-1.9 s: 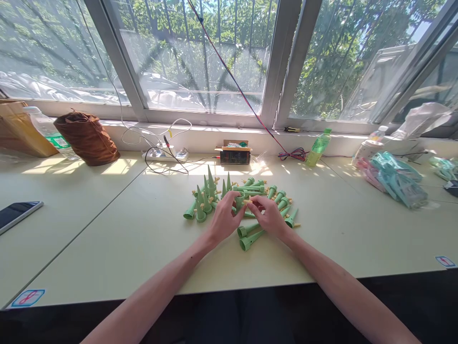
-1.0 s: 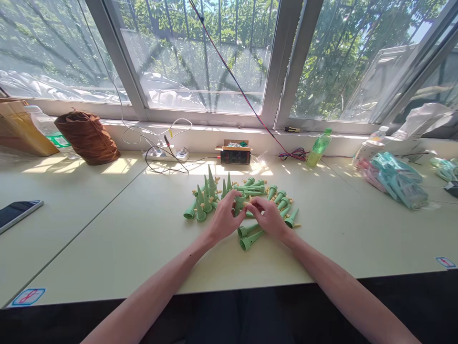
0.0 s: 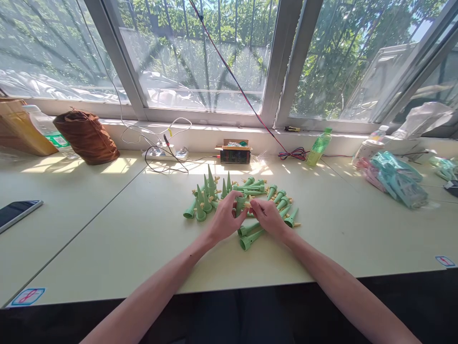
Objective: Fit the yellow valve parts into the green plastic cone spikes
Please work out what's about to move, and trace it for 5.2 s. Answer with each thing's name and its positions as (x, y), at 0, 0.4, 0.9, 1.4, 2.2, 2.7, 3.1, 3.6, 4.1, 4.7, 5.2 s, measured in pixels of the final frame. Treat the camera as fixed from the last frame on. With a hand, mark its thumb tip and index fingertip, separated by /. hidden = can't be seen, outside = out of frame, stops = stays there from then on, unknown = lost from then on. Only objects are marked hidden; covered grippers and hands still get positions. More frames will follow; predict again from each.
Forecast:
right hand: (252, 200)/(254, 215) (247, 204)/(249, 207) (249, 202)/(250, 205) (250, 202)/(250, 208) (249, 202)/(248, 205) (250, 201)/(251, 212) (247, 204)/(248, 206) (247, 205)/(248, 206) (250, 202)/(252, 211) (250, 202)/(254, 213) (248, 204)/(250, 208)

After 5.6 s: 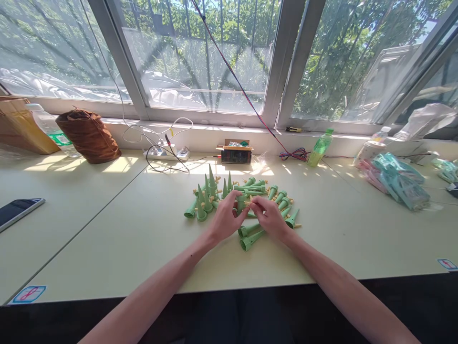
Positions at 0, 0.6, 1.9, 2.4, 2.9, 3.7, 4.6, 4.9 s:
left hand: (250, 208)/(244, 199) (248, 207)/(244, 197) (247, 206)/(251, 202) (248, 206)/(251, 207) (248, 206)/(249, 211) (248, 207)/(250, 211) (246, 208)/(250, 212) (247, 206)/(249, 205)

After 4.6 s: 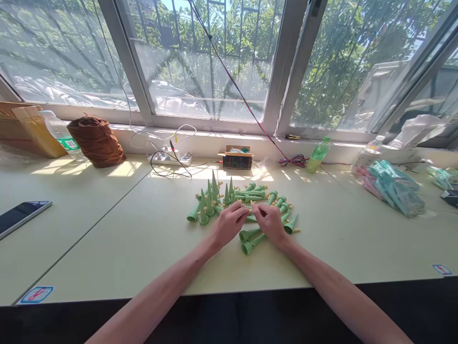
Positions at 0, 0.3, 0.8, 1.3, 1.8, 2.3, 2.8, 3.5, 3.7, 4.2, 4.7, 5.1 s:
green plastic cone spike: (243, 211) (244, 211) (240, 208) (236, 208) (229, 209) (217, 221) (214, 222) (213, 217) stops
small yellow valve part: (251, 206) (252, 206) (247, 205) (242, 204) (234, 205) (218, 210) (216, 211) hidden hidden hidden hidden hidden
left hand: (247, 212)/(251, 217) (248, 211)/(250, 210) (243, 208)/(246, 206) (240, 208)/(245, 204) (234, 207)/(235, 199) (214, 218)/(218, 211) (214, 216)/(216, 214) (228, 218)/(230, 217) (238, 214)/(241, 222) (242, 219)/(241, 219) (244, 220)/(238, 226) (246, 217)/(242, 220)
right hand: (253, 205)/(264, 219) (255, 204)/(262, 219) (255, 211)/(254, 223) (251, 217)/(251, 229) (253, 218)/(255, 232) (250, 221)/(256, 235) (249, 221)/(257, 236) (248, 225)/(256, 239) (249, 224)/(257, 237) (251, 220)/(257, 235) stops

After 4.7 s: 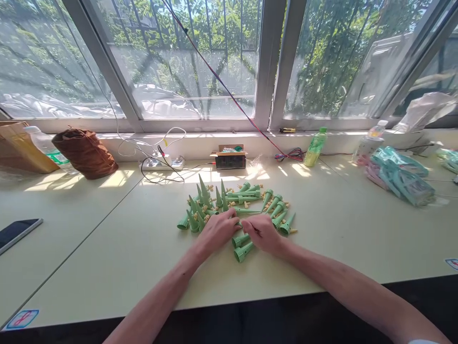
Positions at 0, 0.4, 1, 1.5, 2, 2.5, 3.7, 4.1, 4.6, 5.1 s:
small yellow valve part: hidden hidden hidden hidden hidden hidden hidden (266, 197) (266, 196) (263, 188)
left hand: (239, 223)/(233, 229) (240, 220)/(237, 223) (238, 213)/(237, 213) (239, 212)/(233, 215) (238, 211)/(234, 218) (240, 213)/(233, 222) (243, 215)/(237, 224) stops
right hand: (244, 222)/(251, 237) (245, 222)/(251, 237) (245, 221)/(251, 236) (247, 213)/(252, 228) (245, 214)/(248, 222) (260, 199)/(256, 197) (264, 198)/(263, 196) (264, 199)/(263, 200) (266, 198)/(265, 200) (263, 192)/(262, 194)

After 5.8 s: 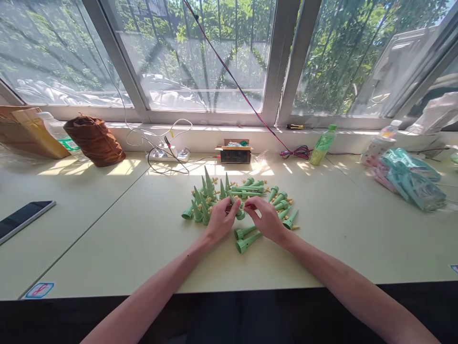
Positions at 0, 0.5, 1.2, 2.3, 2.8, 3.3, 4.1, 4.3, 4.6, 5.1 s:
left hand: (241, 201)/(236, 211) (240, 200)/(238, 209) (242, 204)/(240, 211) (240, 205)/(240, 208) (241, 205)/(240, 210) (241, 206)/(239, 212) (241, 207)/(242, 212) (243, 209)/(245, 211) (245, 213)/(247, 210) (242, 208)/(243, 200)
right hand: (247, 207)/(245, 209) (247, 208)/(245, 209) (246, 207)/(245, 210) (245, 211)/(241, 207) (245, 210)/(241, 208) (245, 211)/(241, 211) (245, 208)/(247, 217) (246, 208)/(248, 217) (247, 208)/(250, 218) (252, 200)/(251, 208)

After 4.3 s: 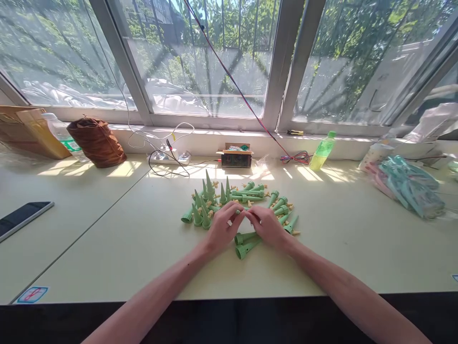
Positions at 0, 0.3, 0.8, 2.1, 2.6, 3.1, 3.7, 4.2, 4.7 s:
small yellow valve part: (245, 212) (248, 213) (251, 205) stops
left hand: (244, 214)/(246, 216) (246, 218)/(248, 214) (242, 212)/(244, 204) (241, 204)/(240, 201) stops
right hand: (247, 212)/(248, 222) (248, 212)/(251, 223) (253, 205)/(252, 213) (249, 210)/(248, 207) (249, 210)/(248, 211) (249, 211)/(250, 215) (250, 210)/(251, 217) (251, 210)/(256, 222) (251, 209)/(255, 222)

